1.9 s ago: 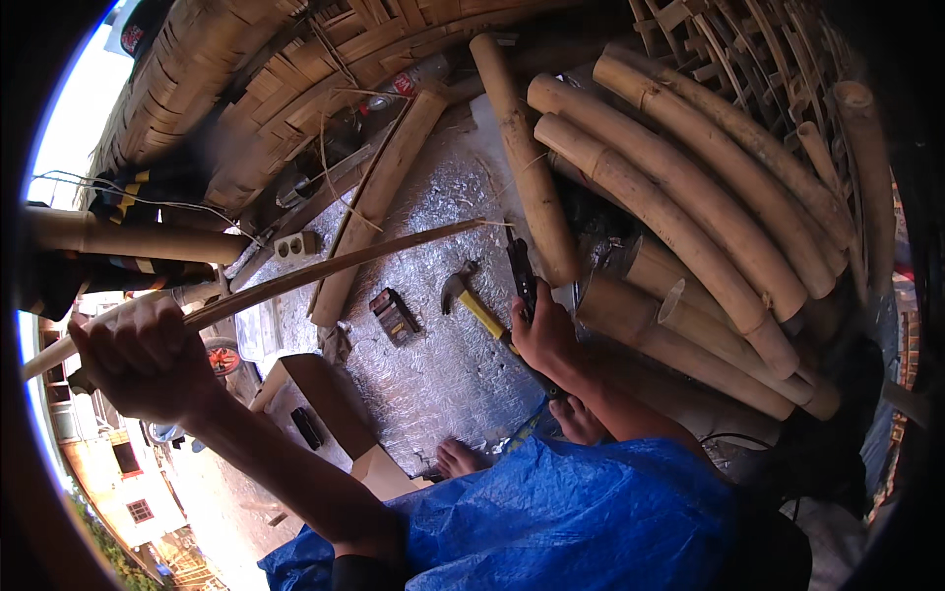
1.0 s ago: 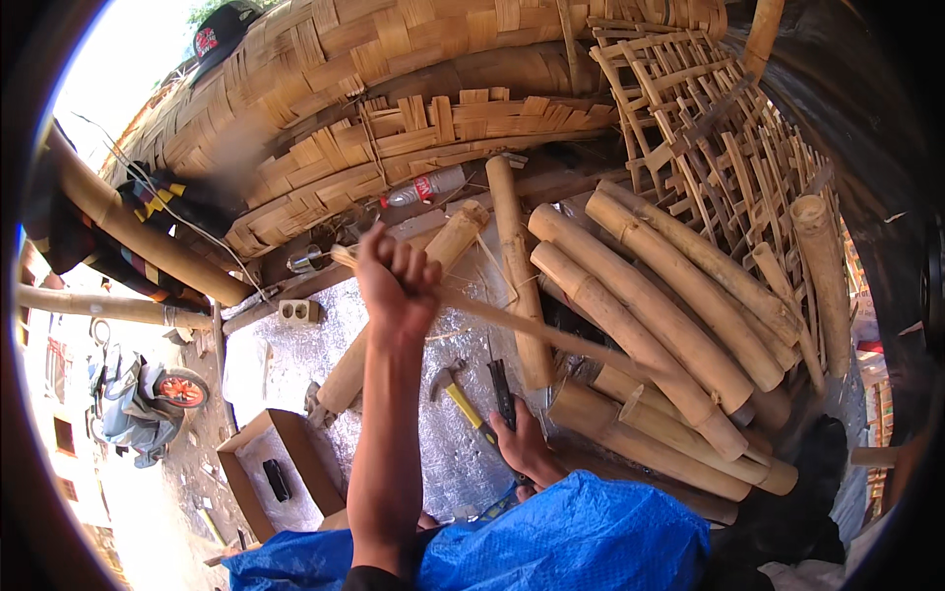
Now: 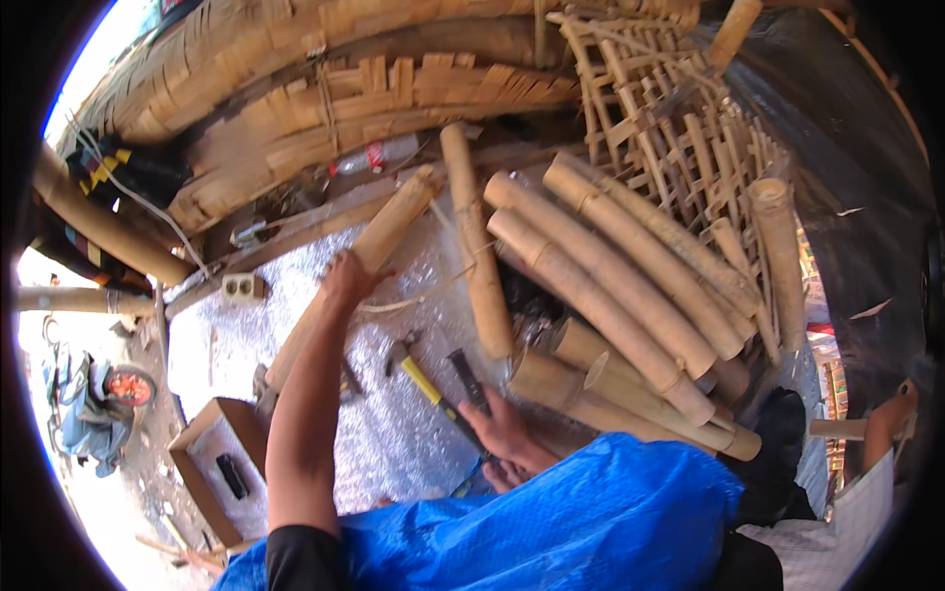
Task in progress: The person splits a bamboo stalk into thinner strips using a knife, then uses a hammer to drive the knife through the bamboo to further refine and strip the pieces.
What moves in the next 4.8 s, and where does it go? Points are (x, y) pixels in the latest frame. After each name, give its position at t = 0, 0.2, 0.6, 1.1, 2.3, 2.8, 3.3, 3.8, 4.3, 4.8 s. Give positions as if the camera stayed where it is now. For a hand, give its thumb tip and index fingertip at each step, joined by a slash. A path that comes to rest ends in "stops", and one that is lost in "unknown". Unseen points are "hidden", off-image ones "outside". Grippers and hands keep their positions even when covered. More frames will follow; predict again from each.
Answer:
split bamboo stalk: (349, 275) (353, 269) (328, 219) (240, 251) (182, 263) (151, 335) (173, 309) (186, 292) (320, 355) (347, 385)
black-handled knife: (468, 381) (468, 382) (458, 372) (439, 348) (408, 388) (408, 388) (450, 327) (446, 262) (465, 268) (451, 295)
thin bent bamboo strip: (443, 284) (443, 284) (410, 128) (228, 201) (452, 292) (332, 352) (166, 343) (185, 312) (231, 341) (385, 354)
left hand: (395, 275)/(346, 252) (370, 281)/(341, 254) (364, 194)/(334, 169) (249, 154)/(235, 154) (276, 291)/(236, 238) (228, 278)/(202, 236) (199, 234)/(159, 192) (227, 238)/(189, 161) (329, 297)/(316, 254) (371, 324)/(345, 269)
right hand: (463, 404)/(470, 396) (465, 411)/(471, 401) (455, 399)/(464, 387) (435, 389)/(458, 357) (271, 139)/(275, 133) (193, 218)/(257, 266) (445, 357)/(464, 344) (431, 265)/(437, 280) (448, 254)/(471, 298) (434, 301)/(471, 329)

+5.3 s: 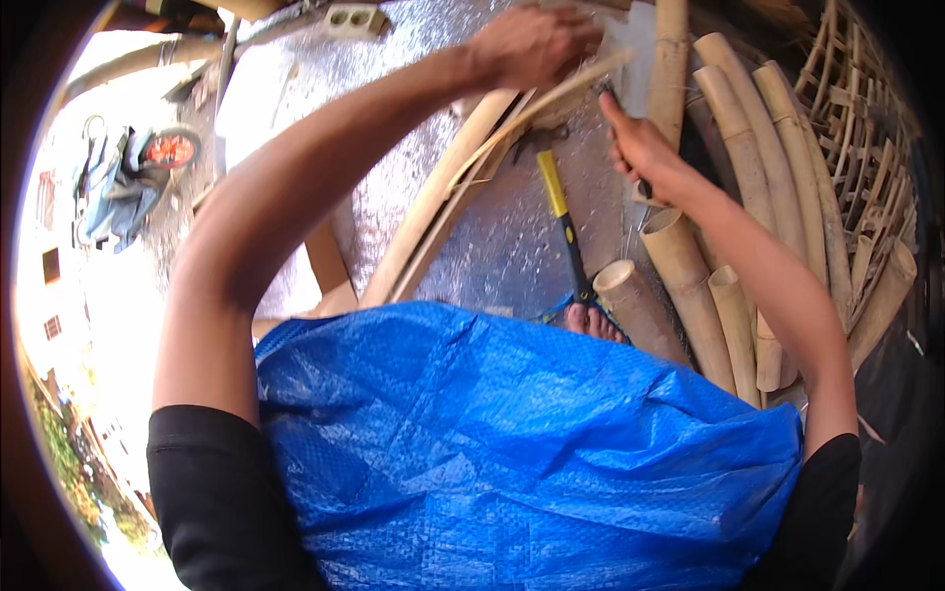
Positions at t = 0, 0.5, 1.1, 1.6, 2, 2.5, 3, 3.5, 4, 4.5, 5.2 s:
black-handled knife: (617, 115) (666, 155) (661, 133) (635, 129) (628, 133) (625, 129) (649, 145) (656, 134) (639, 174) (636, 160) (632, 142)
thin bent bamboo strip: (546, 100) (534, 63) (560, 108) (579, 102) (578, 65) (548, 53) (513, 50) (511, 43) (512, 47) (489, 52) (481, 47)
left hand: (588, 63)/(578, 49) (648, 75)/(624, 58) (688, 68)/(675, 53) (693, 105)/(647, 101) (698, 1)/(660, 45) (689, 7)/(658, 54) outside/(645, 18) outside/(665, 28) outside/(689, 35) stops
right hand: (598, 101)/(610, 143) (664, 158)/(676, 176) (659, 146)/(679, 155) (642, 139)/(660, 154) (635, 144)/(658, 157) (626, 135)/(655, 147) (652, 156)/(685, 166) (673, 133)/(698, 129) (637, 172)/(668, 181) (640, 159)/(668, 174) (623, 176)/(655, 169)

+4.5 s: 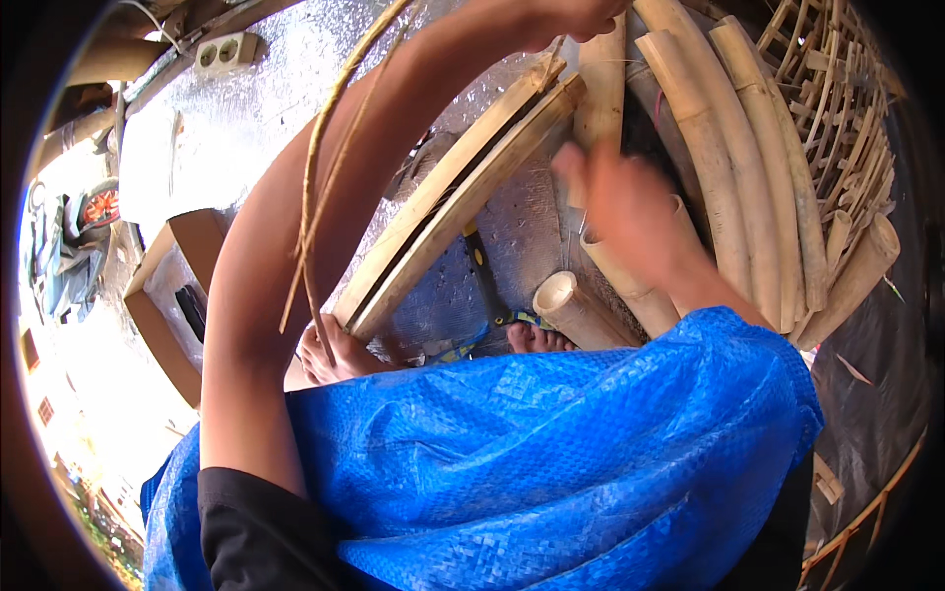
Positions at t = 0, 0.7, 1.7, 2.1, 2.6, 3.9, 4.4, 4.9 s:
black-handled knife: (562, 147) (556, 128) (566, 137) (552, 144) (560, 151) (568, 129) (566, 122) (556, 109)
thin bent bamboo strip: (347, 74) (334, 70) (297, 76) (319, 94) (411, 118) (350, 162) (358, 190) (672, 130)
left hand: outside outside/(608, 1) outside outside/(623, 17) outside/(606, 15) outside outside outside
right hand: (563, 160)/(602, 168) (545, 182)/(585, 160) (597, 204)/(607, 151) (586, 221)/(590, 160) (582, 235)/(583, 172) (643, 201)/(615, 131) (610, 190)/(614, 145) (605, 218)/(594, 154)

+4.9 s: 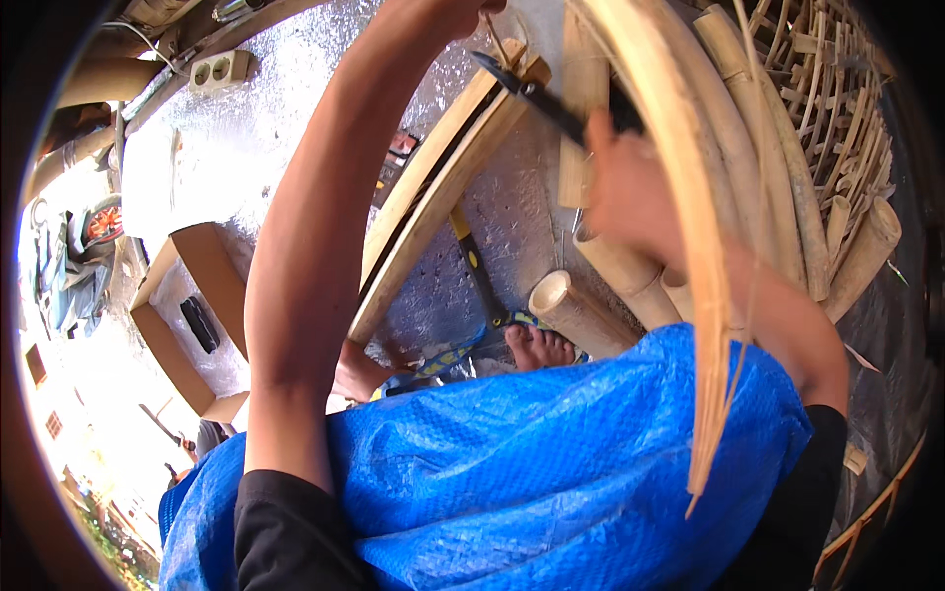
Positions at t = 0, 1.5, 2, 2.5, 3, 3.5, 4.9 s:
split bamboo stalk: (431, 177) (431, 177) (431, 177) (440, 198) (438, 171) hidden hidden
black-handled knife: (549, 106) (632, 183) (532, 235) (586, 210) (688, 191) hidden hidden
thin bent bamboo strip: (672, 126) outside outside outside stops
left hand: outside outside outside (499, 119)/(445, 115) (482, 47)/(435, 20) unknown
right hand: (603, 220)/(591, 153) (628, 253)/(651, 224) (542, 312)/(562, 276) (596, 299)/(597, 279) (674, 252)/(668, 230) unknown

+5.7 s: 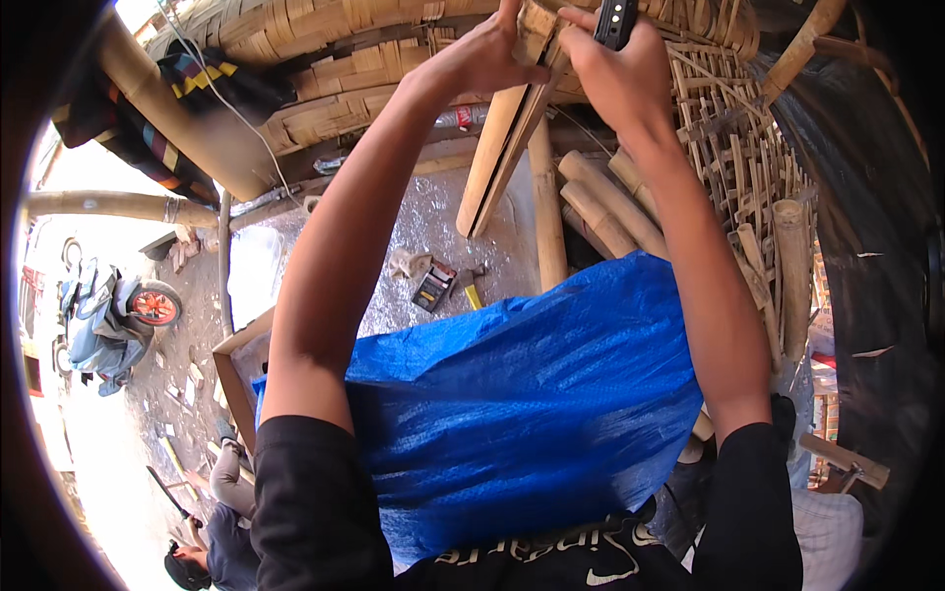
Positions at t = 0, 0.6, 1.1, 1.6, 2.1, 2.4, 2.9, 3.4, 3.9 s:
split bamboo stalk: (508, 121) (494, 124) (492, 123) (485, 120) (481, 121) (479, 127) (468, 136) (447, 132) (459, 128)
black-handled knife: (616, 21) (620, 2) (611, 7) (610, 3) outside outside (633, 17) (641, 44) (552, 41)
narrow bamboo sliver: hidden hidden hidden hidden hidden (517, 101) (524, 95) (512, 101) (480, 77)
left hand: (555, 70)/outside (535, 89)/outside (543, 77)/outside (528, 63)/outside (538, 58)/outside (539, 56)/outside (512, 27)/outside (430, 18)/outside (460, 26)/outside
right hand: (574, 29)/(579, 27) (581, 31)/(575, 23) (580, 42)/(588, 57) (569, 36)/(583, 14) (557, 26)/(571, 11) (567, 22)/(586, 16) (567, 39)/(595, 27) (570, 66)/(603, 48) (509, 63)/(513, 33)

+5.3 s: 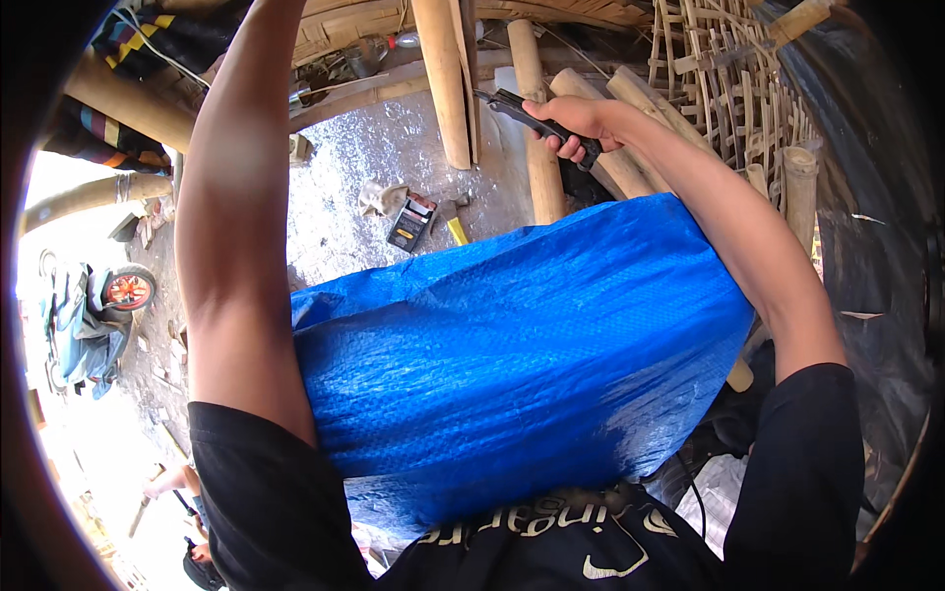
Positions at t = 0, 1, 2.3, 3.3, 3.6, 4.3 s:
split bamboo stalk: (446, 66) (463, 99) (463, 89) (482, 67) stops
black-handled knife: (532, 118) (528, 154) (524, 151) (482, 166) (481, 168) (452, 161)
yellow and black claw hammer: (458, 230) (458, 230) (458, 230) (458, 230) (458, 230) (479, 258)
narrow bamboo sliver: (464, 66) (474, 102) (436, 83) (428, 58) stops
left hand: outside outside outside (528, 226)/(514, 222) (517, 209)/(501, 196) (468, 189)/(470, 202)
right hand: (524, 106)/(542, 137) (520, 134)/(528, 169) (521, 137)/(529, 174) (478, 149)/(477, 191) (478, 147)/(475, 188) (485, 270)/(496, 253)

